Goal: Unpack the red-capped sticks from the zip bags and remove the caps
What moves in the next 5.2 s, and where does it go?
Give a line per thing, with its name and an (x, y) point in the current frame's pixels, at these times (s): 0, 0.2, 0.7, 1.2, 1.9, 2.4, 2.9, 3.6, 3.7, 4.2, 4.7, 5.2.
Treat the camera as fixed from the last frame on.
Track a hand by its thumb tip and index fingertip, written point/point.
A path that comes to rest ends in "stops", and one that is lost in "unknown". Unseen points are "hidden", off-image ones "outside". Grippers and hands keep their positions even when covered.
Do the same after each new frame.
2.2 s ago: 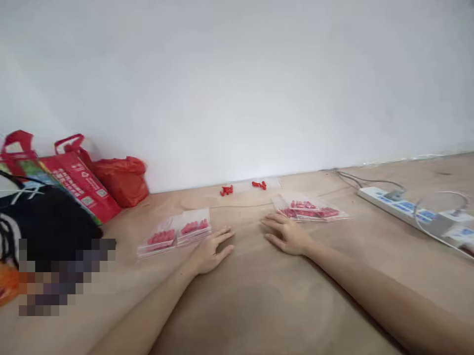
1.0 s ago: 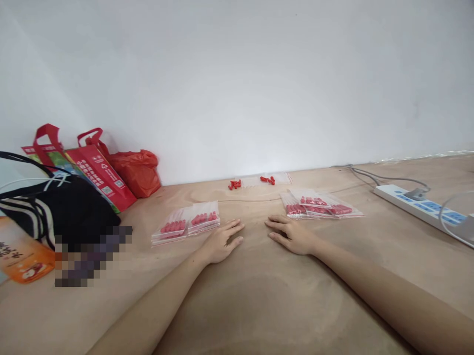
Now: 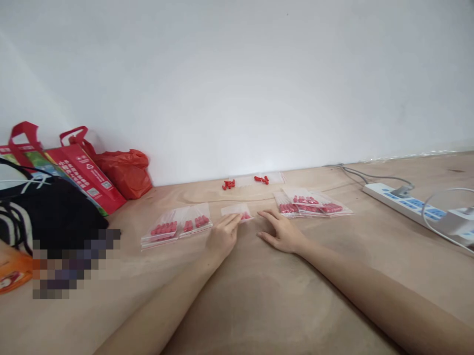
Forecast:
clear zip bag: (236, 213) (248, 213) (249, 216) (250, 217) (249, 218) (249, 218) (251, 216) (253, 216) (254, 216) (253, 215) (247, 222) (246, 226)
left hand: (239, 224)/(246, 215) (257, 228)/(262, 222) (253, 231)/(256, 235) (254, 234)/(253, 237) (252, 231)/(255, 236) (252, 233)/(255, 229) (253, 232)/(256, 231) (249, 227)/(252, 228) (249, 227)/(252, 230) (250, 228)/(252, 231) (255, 256)/(252, 214) (257, 237)/(255, 225)
right hand: (261, 235)/(257, 214) (260, 227)/(254, 223) (257, 232)/(256, 231) (259, 232)/(258, 234) (257, 232)/(257, 232) (261, 229)/(257, 231) (258, 230)/(256, 232) (260, 227)/(259, 230) (259, 227)/(257, 229) (254, 223)/(254, 229) (261, 226)/(255, 230) (258, 229)/(270, 225)

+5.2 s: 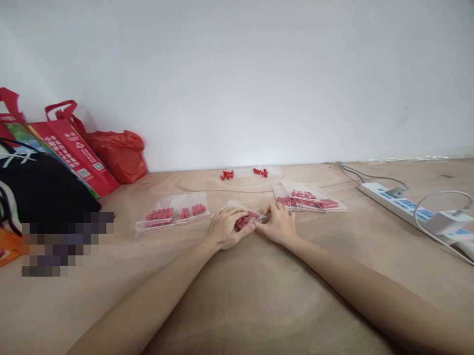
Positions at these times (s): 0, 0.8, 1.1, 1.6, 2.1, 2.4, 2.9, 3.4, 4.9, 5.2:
clear zip bag: (243, 216) (242, 218) (245, 217) (240, 226) (239, 226) (238, 226) (238, 224) stops
bunch of red-capped sticks: hidden hidden hidden hidden (260, 221) (261, 219) (260, 219) (272, 204) (263, 203) (263, 203)
left hand: (253, 227)/(252, 215) (237, 208)/(240, 202) (237, 227)/(237, 213) (236, 225)/(237, 216) (237, 227)/(238, 219) (236, 226)/(238, 219) (233, 225)/(234, 219) stops
right hand: (254, 220)/(266, 217) (253, 222)/(262, 218) (261, 215)/(258, 213) (258, 236)/(248, 222) (256, 230)/(256, 224) (250, 229)/(251, 221) (255, 231)/(252, 215) (266, 207)/(265, 205) (248, 234)/(248, 220) (250, 230)/(253, 223)

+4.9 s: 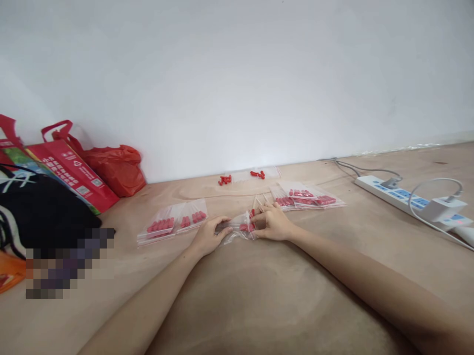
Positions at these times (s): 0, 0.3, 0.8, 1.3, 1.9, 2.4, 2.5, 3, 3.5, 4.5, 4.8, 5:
clear zip bag: (237, 227) (236, 228) (236, 230) (237, 228) (239, 229) (238, 228) (236, 228) (240, 229) (237, 245) (203, 222) (167, 213) (165, 214)
bunch of red-capped sticks: (247, 227) (248, 228) (253, 227) (255, 225) (261, 222) (269, 213) (274, 203) (268, 201) (264, 203) (269, 206) stops
left hand: (231, 229)/(231, 221) (232, 229)/(232, 222) (233, 230)/(233, 223) (233, 231)/(233, 223) (232, 231)/(233, 221) (229, 230)/(229, 221) (226, 232)/(229, 223) (225, 242)/(244, 230) (238, 237)/(251, 229) (202, 209)/(196, 204) (164, 207)/(151, 200) (177, 208)/(171, 206)
right hand: (249, 237)/(249, 224) (251, 233)/(253, 226) (255, 234)/(258, 225) (256, 230)/(261, 224) (262, 227)/(265, 224) (275, 217)/(270, 217) (277, 207)/(274, 206) (267, 202)/(260, 199) (261, 218)/(254, 214) (260, 220)/(257, 215) (264, 223)/(259, 219) (264, 223)/(260, 219)

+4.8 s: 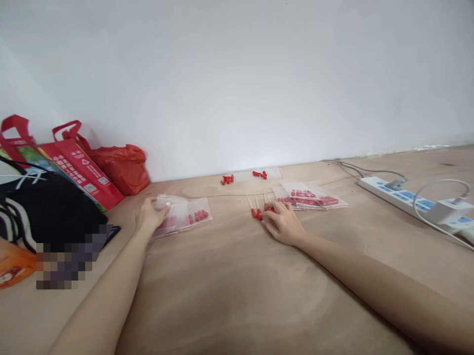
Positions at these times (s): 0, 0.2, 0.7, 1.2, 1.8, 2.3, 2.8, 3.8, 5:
clear zip bag: (197, 214) (197, 214) (197, 211) (239, 216) (236, 219) (233, 219) (231, 218) (230, 221) (241, 234)
left hand: (168, 205)/(156, 198) (180, 206)/(174, 204) (193, 223)/(198, 224) (240, 228)/(238, 236) (244, 230)/(239, 240) (245, 229)/(247, 232) (243, 226)/(244, 230) (241, 225)/(242, 231) (236, 237)/(238, 228)
right hand: (265, 222)/(261, 218) (265, 222)/(262, 218) (263, 223)/(261, 218) (259, 229)/(253, 230) (256, 229)/(249, 232) (252, 227)/(247, 231) (249, 227)/(247, 231) (252, 229)/(244, 229) (250, 243)/(243, 231)

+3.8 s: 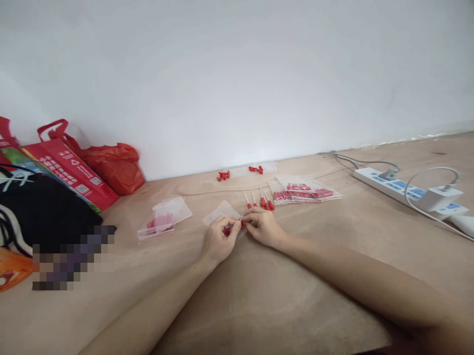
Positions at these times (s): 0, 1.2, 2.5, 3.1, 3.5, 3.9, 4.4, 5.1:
clear zip bag: (224, 217) (236, 229) stops
bunch of red-capped sticks: hidden (242, 228) (256, 219) (265, 189) (257, 199) stops
bunch of red-capped sticks: hidden hidden hidden (242, 223) (243, 222) (243, 223) (245, 223) (257, 223)
left hand: (237, 221)/(238, 226) (232, 232)/(234, 224) (231, 237)/(239, 223) (231, 232)/(238, 223) (231, 231)/(238, 223) (231, 234)/(237, 222) (232, 237)/(238, 222) (231, 238)/(239, 222)
right hand: (248, 224)/(240, 225) (245, 237)/(239, 226) (258, 226)/(253, 220) (267, 192)/(265, 190) (256, 202)/(255, 200) (264, 206)/(261, 203) (244, 232)/(246, 222) (255, 232)/(254, 229)

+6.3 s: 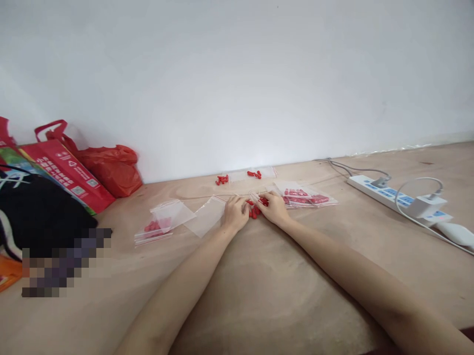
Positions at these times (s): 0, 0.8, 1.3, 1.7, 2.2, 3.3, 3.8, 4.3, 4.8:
clear zip bag: (172, 213) (194, 208) stops
clear zip bag: (156, 227) (156, 227) (156, 227) (165, 222) (189, 205) (232, 222) (232, 220) (235, 224) (242, 231)
left hand: (247, 206)/(252, 202) (191, 217)/(203, 210) (205, 216)/(205, 207) (158, 231)/(164, 221) (187, 206)/(190, 202) (239, 233)/(239, 233) (239, 229)/(242, 232) (232, 224)/(233, 229) (226, 238)/(238, 223)
right hand: (257, 202)/(257, 198) (257, 209)/(254, 208) (257, 212)/(254, 212) (275, 219)/(271, 219) (273, 220)/(268, 219) (248, 232)/(245, 228) (244, 227)/(242, 230) (241, 236)/(241, 239) (259, 232)/(258, 234)

